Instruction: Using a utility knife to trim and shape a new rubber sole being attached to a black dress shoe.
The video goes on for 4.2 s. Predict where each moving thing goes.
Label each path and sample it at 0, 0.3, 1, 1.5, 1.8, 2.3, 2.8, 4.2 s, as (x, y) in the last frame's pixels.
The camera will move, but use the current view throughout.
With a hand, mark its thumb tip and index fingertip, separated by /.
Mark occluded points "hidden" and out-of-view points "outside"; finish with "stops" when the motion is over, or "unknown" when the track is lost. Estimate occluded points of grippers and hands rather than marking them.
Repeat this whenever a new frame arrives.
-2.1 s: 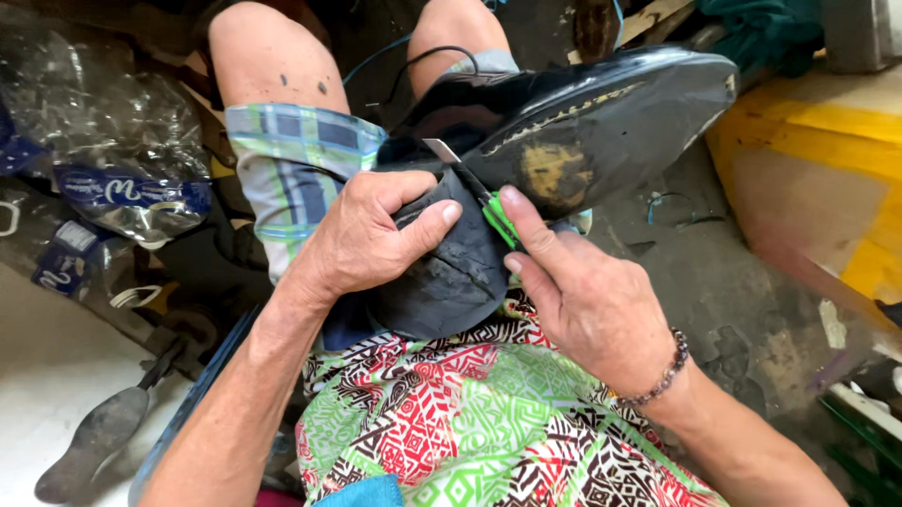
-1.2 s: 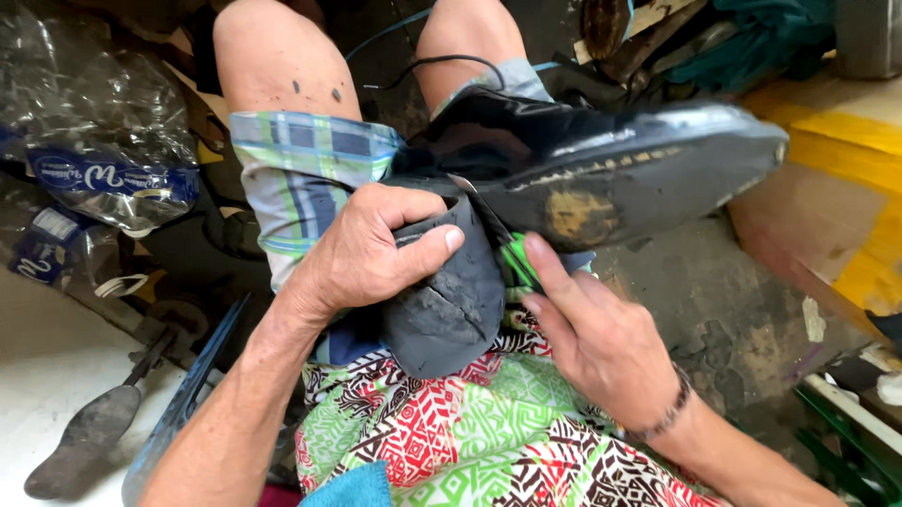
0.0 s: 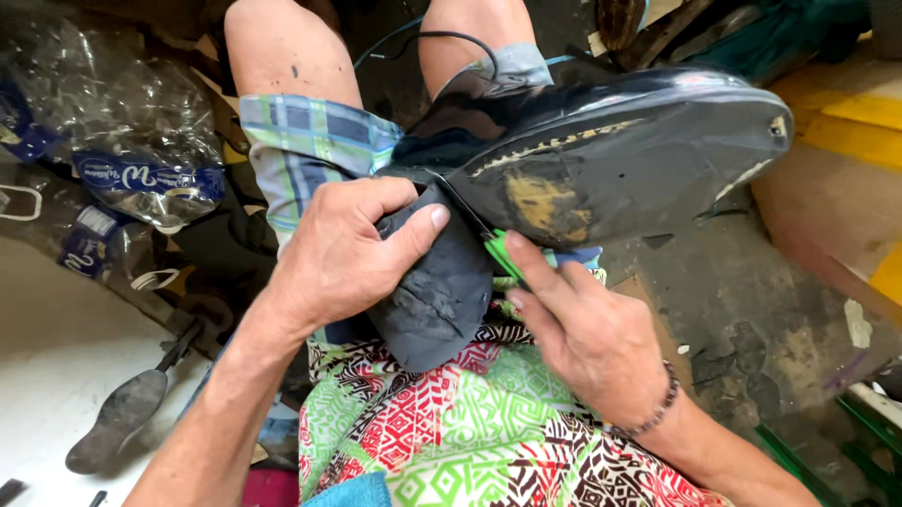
green utility knife: (495, 244) (517, 265) (492, 233) (582, 310) (553, 290) (532, 269) (530, 273) (524, 289)
black dress shoe: (585, 152) (589, 134) (559, 103) (523, 173) (528, 180) (517, 172) (514, 173) (517, 188)
dark rubber sole piece: (434, 284) (422, 274) (416, 269) (459, 306) (457, 310) (447, 308) (443, 303) (423, 310)
left hand: (438, 211)/(385, 240) (417, 199)/(369, 229) (401, 196)/(348, 226) (492, 239)/(449, 261) (486, 246)/(446, 262) (473, 237)/(434, 254) (467, 236)/(425, 253) (463, 232)/(415, 248)
right hand: (517, 297)/(516, 240) (536, 316)/(539, 264) (508, 286)/(505, 229) (584, 363)/(607, 305) (555, 340)/(576, 281) (534, 316)/(550, 262) (534, 322)/(545, 267) (528, 339)/(540, 288)

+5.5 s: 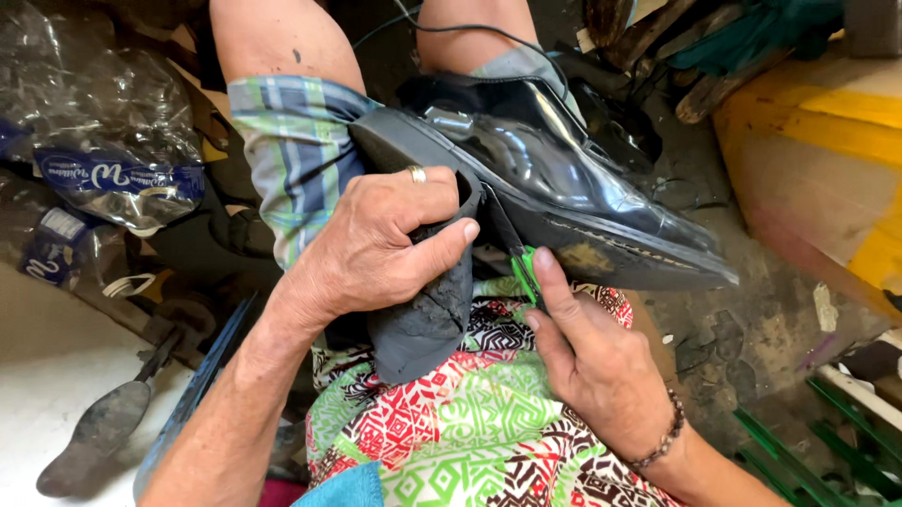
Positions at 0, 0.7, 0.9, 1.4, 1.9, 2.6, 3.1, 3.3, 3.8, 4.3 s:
green utility knife: (524, 266) (557, 308) (562, 297) (528, 273) (516, 301) (535, 251) (527, 227) (522, 220) (539, 246) (542, 250)
black dress shoe: (538, 180) (562, 181) (569, 177) (556, 180) (583, 171) (596, 165) (571, 157) (564, 146) (555, 153) (583, 137)
dark rubber sole piece: (426, 299) (423, 281) (427, 281) (419, 283) (419, 270) (437, 270) (433, 281) (429, 278) (427, 273) (431, 254)
left hand: (469, 221)/(419, 233) (460, 199)/(389, 209) (460, 197)/(393, 210) (464, 202)/(400, 215) (453, 177)/(385, 193) (465, 178)/(397, 198) (467, 197)/(403, 214) (462, 196)/(400, 214) (467, 190)/(404, 206) (465, 162)/(402, 184)
right hand: (532, 321)/(541, 263) (565, 369)/(567, 309) (565, 356)/(587, 295) (532, 325)/(545, 263) (532, 348)/(528, 287) (534, 303)/(557, 261) (525, 277)/(546, 251) (522, 268)/(546, 247) (534, 299)/(558, 274) (529, 293)/(551, 269)

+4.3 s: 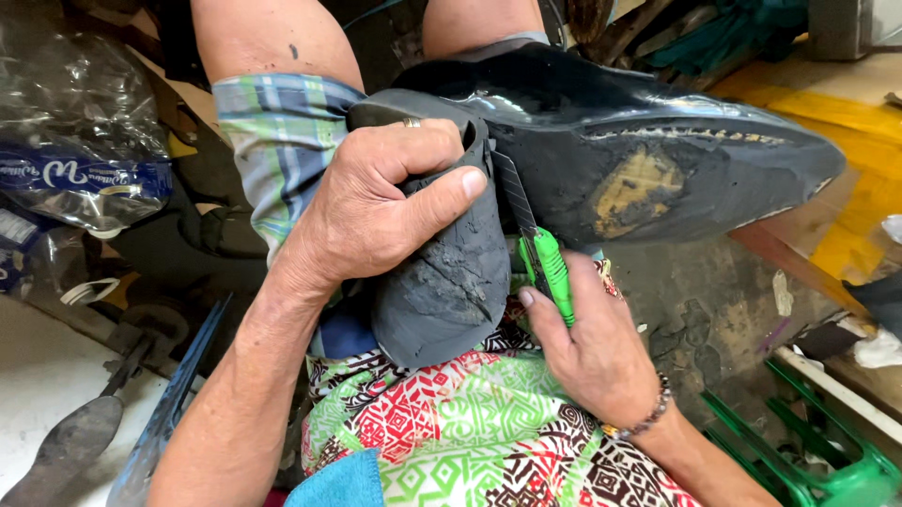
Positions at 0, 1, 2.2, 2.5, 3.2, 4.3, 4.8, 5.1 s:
green utility knife: (540, 252) (520, 233) (508, 221) (507, 229) (529, 206) (524, 196) (560, 224) (541, 225)
black dress shoe: (599, 148) (621, 149) (651, 144) (645, 147) (646, 107) (460, 91) (438, 108) (416, 115)
dark rubber sole piece: (443, 265) (437, 263) (446, 273) (448, 276) (416, 257) (439, 300) (426, 310) (422, 309)
left hand: (477, 171)/(411, 193) (469, 169)/(401, 189) (466, 183)/(390, 202) (484, 176)/(421, 198) (457, 177)/(412, 203) (439, 204)/(410, 241) (425, 221)/(384, 264) (424, 224)/(398, 262)
right hand: (528, 296)/(548, 271) (510, 279)/(529, 256) (495, 265)/(515, 228) (499, 276)/(516, 248) (546, 257)/(566, 237) (546, 236)/(531, 163) (583, 271)/(563, 198) (564, 261)/(549, 190)

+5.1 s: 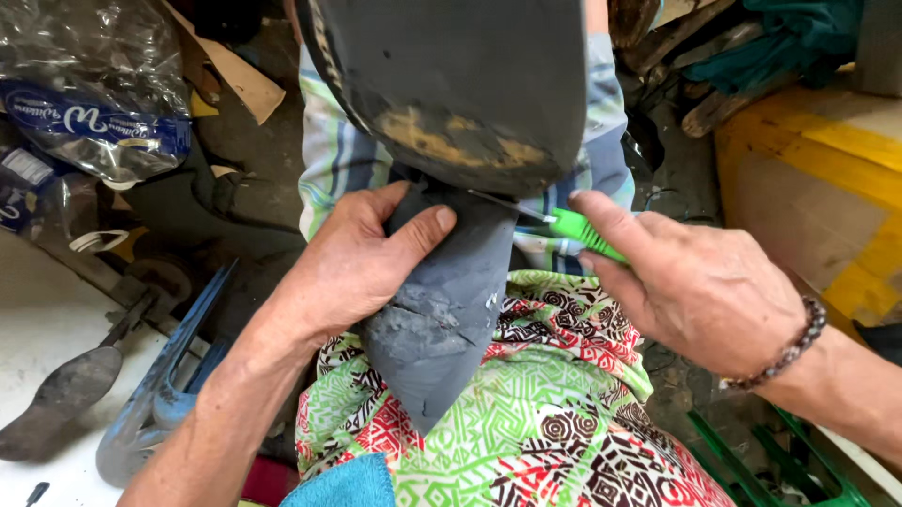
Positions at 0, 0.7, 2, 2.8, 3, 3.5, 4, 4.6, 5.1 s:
green utility knife: (567, 224) (566, 232) (545, 261) (643, 301) (596, 309) (572, 296) (585, 293) (583, 295) (557, 292)
black dress shoe: (454, 96) (456, 136) (480, 157) (471, 153) (474, 152) (472, 146) (476, 164) stops
dark rubber sole piece: (437, 296) (399, 302) (386, 144) (257, 151) (290, 142) (286, 135) (305, 147) (70, 255) hidden
left hand: (448, 210)/(417, 245) (414, 219)/(425, 237) (485, 237)/(456, 257) (452, 247)/(441, 241) (447, 247)/(438, 234) (431, 249)/(426, 217) (356, 256)/(398, 283) (90, 332)/(121, 303) (454, 302)/(384, 305)
right hand: (585, 264)/(580, 190) (599, 267)/(568, 195) (566, 309)/(548, 232) (670, 353)/(635, 267) (626, 374)/(599, 280) (580, 346)/(576, 267) (602, 342)/(591, 268) (602, 338)/(583, 269) (571, 341)/(561, 265)

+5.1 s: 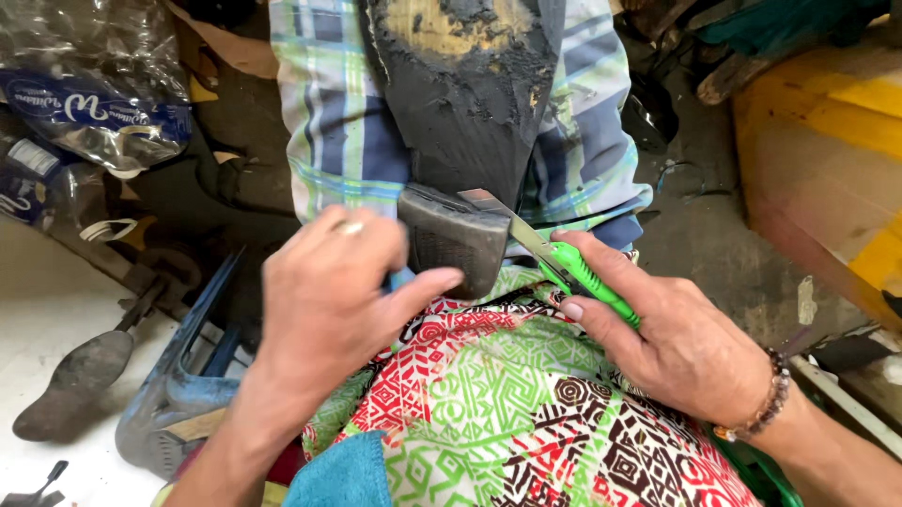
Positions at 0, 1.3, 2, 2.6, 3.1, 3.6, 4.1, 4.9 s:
green utility knife: (561, 262) (553, 261) (569, 292) (547, 256) (547, 269) (568, 311) (630, 292) (627, 317)
black dress shoe: (465, 124) (482, 142) (473, 135) (474, 119) (478, 125) (481, 141) (501, 154) (520, 141)
left hand: (450, 271)/(378, 276) (524, 249)/(426, 264) (488, 248)/(414, 246) (484, 234)/(424, 237) (497, 224)/(430, 256) (505, 231)/(439, 265) (476, 188)/(435, 125) (462, 304)/(573, 195)
right hand: (576, 312)/(565, 234) (571, 316)/(557, 245) (588, 346)/(574, 269) (559, 309)/(550, 238) (567, 312)/(541, 240) (580, 358)/(566, 289) (649, 353)/(630, 265) (649, 368)/(630, 288)

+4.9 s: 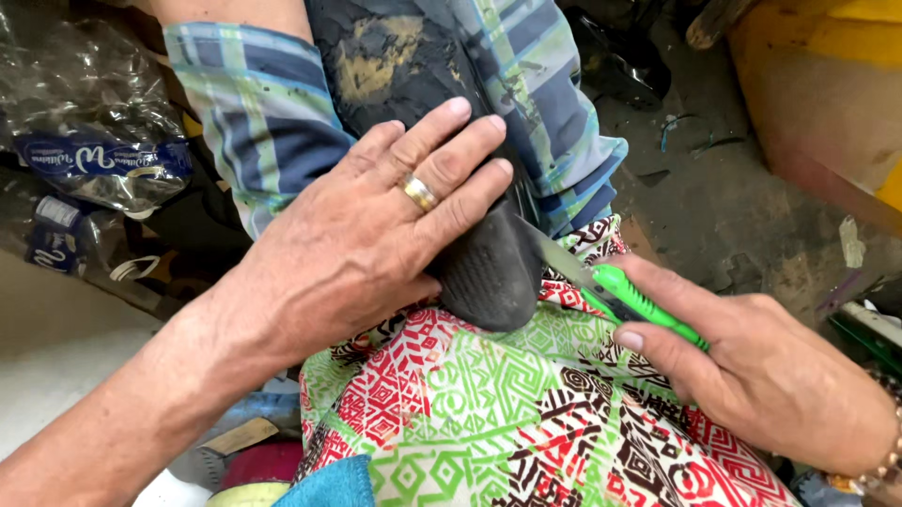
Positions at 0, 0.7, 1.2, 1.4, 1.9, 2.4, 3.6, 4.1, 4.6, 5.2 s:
green utility knife: (606, 289) (703, 233) (703, 146) (619, 129) (519, 101) (494, 94) (481, 128) (480, 155) (479, 192) (480, 222)
black dress shoe: (430, 120) (419, 128) (446, 47) (376, 99) (381, 118) (388, 120) (390, 124) stops
left hand: (425, 299)/(507, 168) (439, 230)/(478, 204) outside outside (298, 3)/outside (312, 8)/outside (332, 29)/outside (339, 35)/outside (340, 41)/outside (341, 43)/outside
right hand: (634, 340)/(607, 257) (711, 271)/(689, 215) (695, 207)/(724, 92) (628, 186)/(655, 48) (532, 169)/(524, 12) (513, 168)/(488, 12) (509, 208)/(477, 55) (508, 235)/(489, 97) (500, 267)/(493, 138) (500, 297)/(495, 180)

